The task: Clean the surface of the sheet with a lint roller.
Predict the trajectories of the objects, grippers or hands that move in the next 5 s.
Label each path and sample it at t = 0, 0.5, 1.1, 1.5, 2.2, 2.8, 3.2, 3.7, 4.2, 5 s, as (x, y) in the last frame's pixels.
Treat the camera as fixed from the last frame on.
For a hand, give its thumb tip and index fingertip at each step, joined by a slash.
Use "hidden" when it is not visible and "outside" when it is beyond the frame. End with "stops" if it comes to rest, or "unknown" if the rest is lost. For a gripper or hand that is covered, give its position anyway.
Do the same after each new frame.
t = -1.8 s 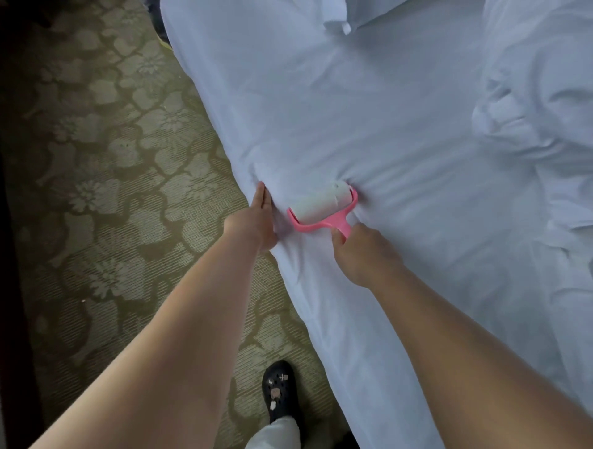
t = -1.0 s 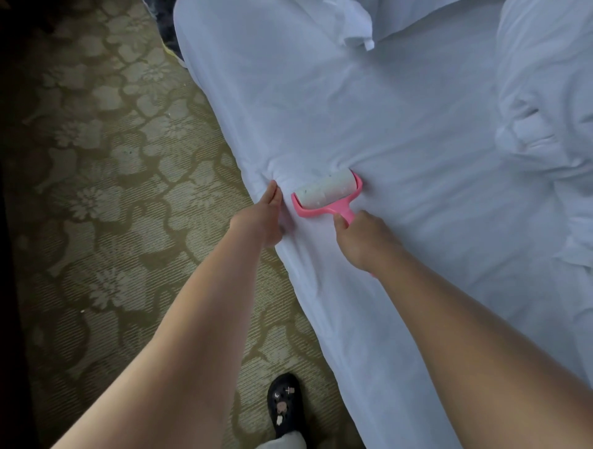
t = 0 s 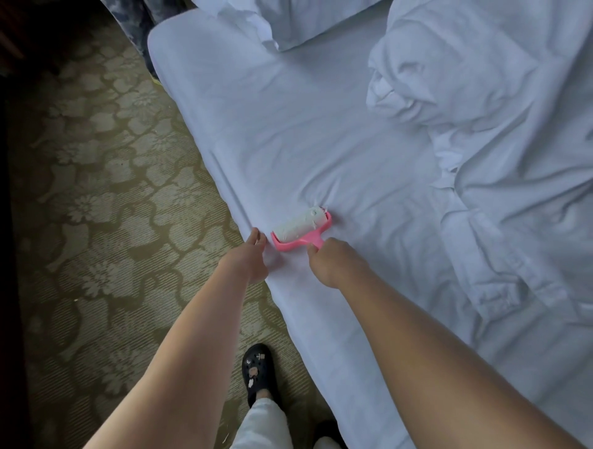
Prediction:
pink lint roller: (303, 230) (308, 235) (310, 239) (276, 185) (288, 205) (348, 298) (377, 339) (354, 301) (316, 237) (287, 189)
left hand: (252, 263)/(263, 227) (259, 272)/(269, 236) (246, 262)/(262, 226) (228, 219)/(245, 190) (228, 238)/(250, 206) (294, 328)/(311, 287) (342, 356)/(341, 331) (331, 319)/(318, 297) (296, 258)/(285, 247) (269, 211)/(259, 196)
right hand: (312, 241)/(326, 248) (321, 247)/(333, 254) (320, 244)/(334, 248) (284, 190)/(300, 198) (297, 211)/(312, 220) (363, 312)/(376, 315) (393, 357)/(405, 360) (366, 311)/(377, 319) (324, 247)/(339, 255) (291, 194)/(306, 206)

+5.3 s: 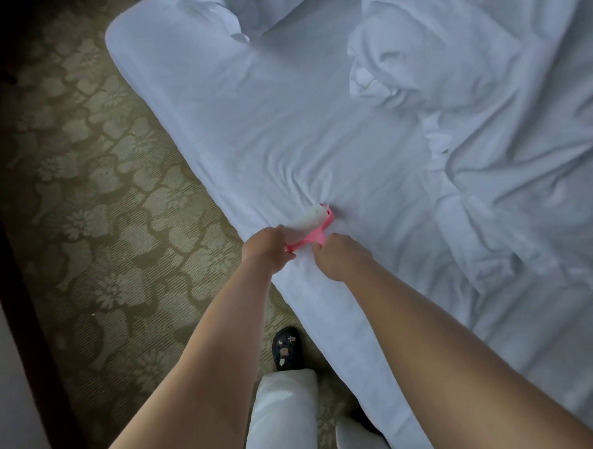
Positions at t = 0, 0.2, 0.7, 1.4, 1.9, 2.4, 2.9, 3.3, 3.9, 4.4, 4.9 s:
pink lint roller: (309, 227) (348, 272) (416, 351) (483, 425) outside outside outside outside outside hidden hidden
left hand: (297, 256)/(285, 237) (333, 302)/(320, 285) (394, 378)/(377, 360) outside/(436, 414) outside/(487, 441) outside outside outside outside outside unknown
right hand: (322, 244)/(335, 248) (362, 293)/(374, 295) (436, 378)/(442, 376) outside outside outside outside outside outside unknown

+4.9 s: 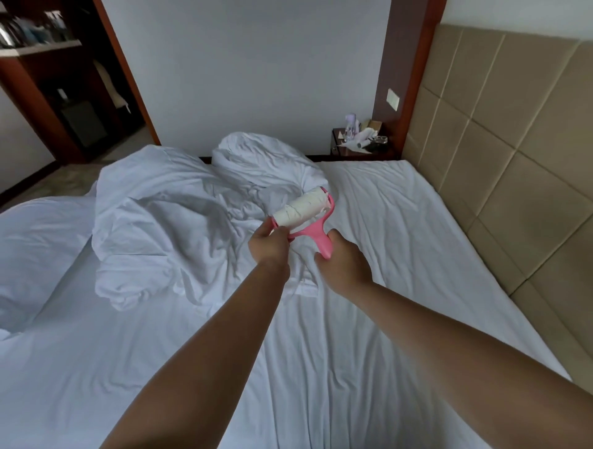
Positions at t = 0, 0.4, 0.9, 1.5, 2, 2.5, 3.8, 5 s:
pink lint roller: (304, 213) (295, 207) (311, 181) (270, 159) (191, 128) (206, 87) outside outside
left hand: (286, 235)/(282, 218) (274, 223)/(269, 208) (287, 196)/(287, 178) (240, 171)/(240, 154) (166, 142)/(174, 126) (177, 110)/(187, 87) outside outside
right hand: (321, 252)/(330, 253) (301, 248)/(311, 252) (314, 221)/(326, 227) (264, 199)/(272, 205) (189, 173)/(193, 180) (204, 148)/(210, 155) outside outside

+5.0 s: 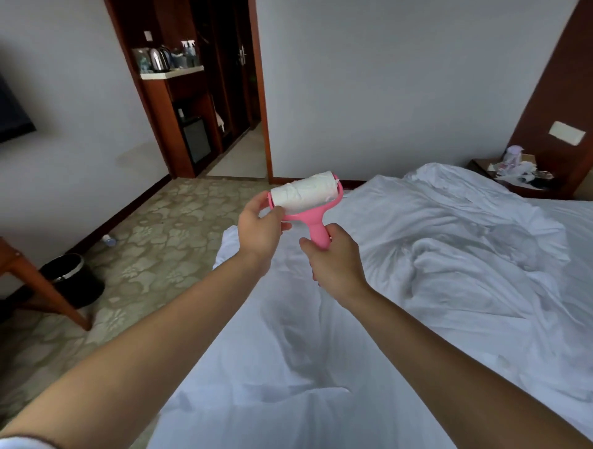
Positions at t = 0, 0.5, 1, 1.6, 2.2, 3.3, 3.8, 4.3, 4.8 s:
pink lint roller: (306, 197) (249, 175) (198, 162) (181, 162) (206, 134) (282, 107) (314, 103) (350, 94) (399, 99)
left hand: (278, 210)/(273, 192) (228, 186)/(233, 173) (189, 172)/(196, 161) (182, 171)/(187, 165) (204, 143)/(209, 139) (281, 113)/(287, 113) (312, 110)/(317, 110) (350, 101)/(355, 102) (398, 107)/(403, 109)
right hand: (305, 238)/(316, 245) (243, 205)/(248, 210) (189, 189)/(188, 193) (177, 180)/(174, 183) (201, 148)/(202, 150) (277, 116)/(278, 117) (309, 113)/(310, 114) (345, 103)/(345, 104) (392, 110)/(393, 110)

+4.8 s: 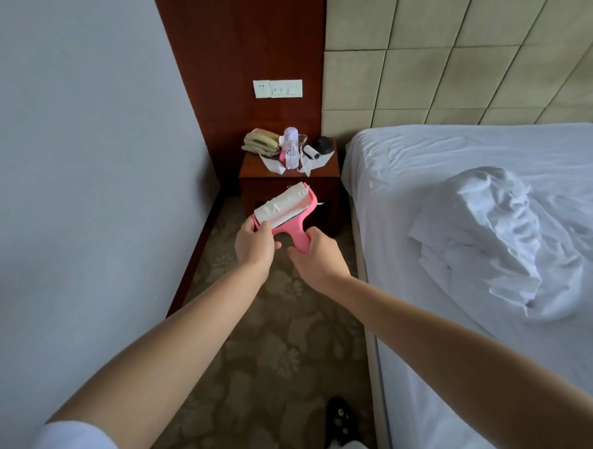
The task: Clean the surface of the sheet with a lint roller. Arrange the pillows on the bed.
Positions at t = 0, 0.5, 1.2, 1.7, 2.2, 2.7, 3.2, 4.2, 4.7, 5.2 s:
pink lint roller: (285, 209) (304, 176) (321, 171) (319, 195) (311, 202) (317, 180) (318, 172) (318, 172) hidden hidden
left hand: (263, 224)/(258, 215) (300, 151)/(296, 149) (314, 133)/(309, 135) (318, 151)/(312, 152) (315, 162)/(311, 164) (330, 148)/(329, 149) (368, 162)/(373, 160) (507, 331)/(508, 327) outside outside
right hand: (292, 247)/(296, 245) (320, 160)/(323, 159) (328, 123)/(330, 131) (328, 148)/(333, 153) (324, 162)/(329, 166) (354, 146)/(356, 152) (400, 166)/(400, 174) (554, 374)/(550, 383) outside outside

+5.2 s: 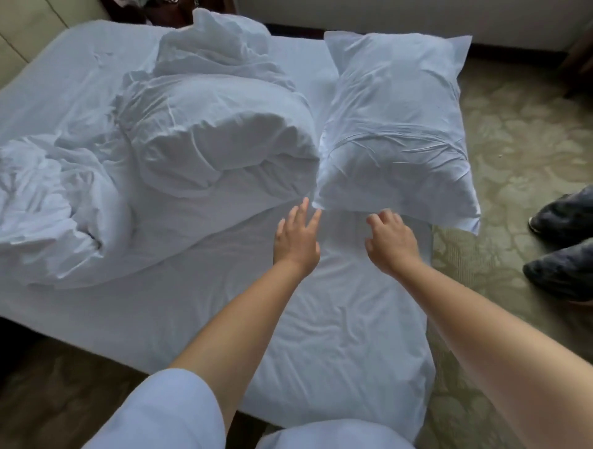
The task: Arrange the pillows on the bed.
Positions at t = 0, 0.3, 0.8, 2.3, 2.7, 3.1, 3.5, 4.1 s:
white pillow: (397, 125) (397, 125) (396, 131) (392, 176) (379, 224) (374, 222) (372, 209) (367, 215)
left hand: (312, 237)/(315, 202) (339, 210)/(348, 173) (350, 197)/(366, 165) (331, 254)/(365, 229) (318, 330)/(353, 290) (347, 263)/(356, 235) (373, 213)/(368, 187) (368, 219)/(363, 193)
right hand: (370, 232)/(372, 219) (374, 210)/(384, 176) (383, 219)/(390, 180) (393, 258)/(390, 261) (385, 331)/(379, 332) (402, 284)/(394, 270) (386, 222)/(403, 198) (375, 218)/(410, 198)

